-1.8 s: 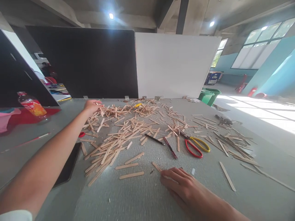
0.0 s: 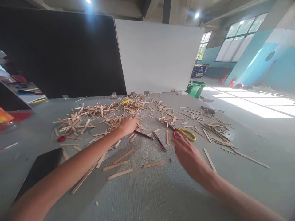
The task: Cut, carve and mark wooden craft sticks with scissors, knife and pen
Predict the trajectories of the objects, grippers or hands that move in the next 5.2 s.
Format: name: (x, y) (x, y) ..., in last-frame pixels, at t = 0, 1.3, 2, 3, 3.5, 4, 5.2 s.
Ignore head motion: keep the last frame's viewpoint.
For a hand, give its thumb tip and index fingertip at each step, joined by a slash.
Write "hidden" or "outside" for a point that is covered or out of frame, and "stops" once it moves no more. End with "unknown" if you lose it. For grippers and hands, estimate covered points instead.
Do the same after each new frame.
dark red craft knife: (159, 141) (159, 141) (159, 141) (166, 139) (165, 143) (165, 139) (178, 145)
red and yellow scissors: (181, 132) (173, 138) (174, 134) stops
wooden craft stick: (154, 164) (156, 161) (160, 165) (163, 173) (162, 174) (162, 175) (155, 160)
left hand: (138, 125)/(138, 120) (160, 202)/(155, 175) (160, 202)/(157, 177) (154, 192)/(159, 184) (155, 193)/(159, 186) unknown
right hand: (179, 149)/(170, 144) (179, 141)/(180, 143) (177, 139)/(170, 136) (172, 142)/(167, 140) (175, 144)/(167, 140) (173, 141)/(168, 141) (174, 141)/(178, 141)

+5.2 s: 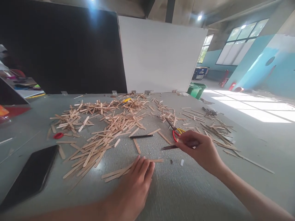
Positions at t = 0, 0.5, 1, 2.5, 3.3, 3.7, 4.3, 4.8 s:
dark red craft knife: (180, 146) (181, 145) (184, 139) (182, 162) (180, 162) (179, 163) (180, 167) (182, 168)
wooden craft stick: (155, 161) (155, 163) (152, 158) (161, 167) (163, 168) stops
left hand: (142, 180)/(153, 165) (141, 164)/(146, 166) (140, 160)/(147, 159) (153, 185)/(164, 172) (153, 186)/(165, 173) (156, 187)/(166, 172) (160, 194)/(170, 175) (160, 191)/(170, 174)
right hand: (177, 142)/(180, 142) (173, 149)/(179, 155) (180, 136)/(179, 145) (161, 158)/(168, 167) (160, 156)/(167, 166) (159, 157)/(168, 168) (160, 158)/(171, 168) (161, 159)/(172, 170)

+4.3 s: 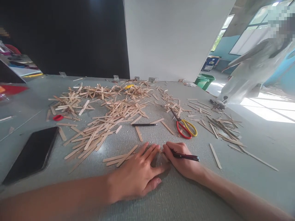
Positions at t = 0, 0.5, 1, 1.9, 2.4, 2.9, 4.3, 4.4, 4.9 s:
dark red craft knife: (183, 157) (184, 157) (184, 156) (183, 155) (184, 156) (188, 157) (185, 157) (186, 158) (184, 157)

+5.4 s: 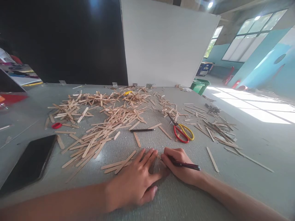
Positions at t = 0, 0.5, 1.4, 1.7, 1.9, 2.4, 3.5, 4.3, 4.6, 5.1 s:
dark red craft knife: (183, 165) (183, 164) (182, 165) (182, 165) (185, 165) (181, 166) (181, 164) (178, 151) (175, 152) (177, 151)
wooden craft stick: (162, 161) (162, 161) (161, 160) (161, 162) (156, 159) (156, 158) (155, 155) stops
left hand: (158, 188)/(172, 166) (158, 189)/(171, 167) (158, 190)/(169, 168) (158, 190)/(170, 166) (157, 188)/(164, 164) (156, 186)/(160, 167) (156, 185)/(160, 167) (148, 186)/(163, 160) (149, 184)/(163, 157) (147, 180)/(157, 158)
right hand: (161, 155)/(172, 164) (161, 155)/(171, 164) (160, 155)/(170, 163) (160, 156)/(170, 164) (162, 154)/(170, 162) (158, 150)/(163, 159) (157, 154)/(162, 162) (155, 145)/(158, 153) (154, 145)/(158, 152) (157, 143)/(160, 151)

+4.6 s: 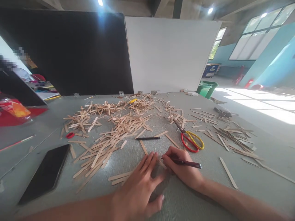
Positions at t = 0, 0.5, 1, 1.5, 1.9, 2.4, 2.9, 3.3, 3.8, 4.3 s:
dark red craft knife: (183, 163) (187, 163) (188, 163) (189, 162) (189, 162) (187, 161) (185, 162) (184, 164) stops
wooden craft stick: (163, 164) (162, 163) (165, 173) (165, 185) (157, 166) (160, 166) (162, 165) (164, 166) stops
left hand: (158, 198)/(172, 169) (155, 193)/(165, 168) (160, 194)/(170, 182) (158, 193)/(163, 195) (151, 175)/(160, 166) (149, 176)/(160, 175) (151, 181)/(164, 169) (154, 182)/(168, 170) stops
right hand: (161, 155)/(166, 163) (164, 152)/(168, 162) (166, 151)/(168, 160) (167, 150)/(169, 160) (166, 149)/(169, 160) (164, 151)/(169, 163) (163, 154)/(169, 165) (163, 156)/(171, 166) stops

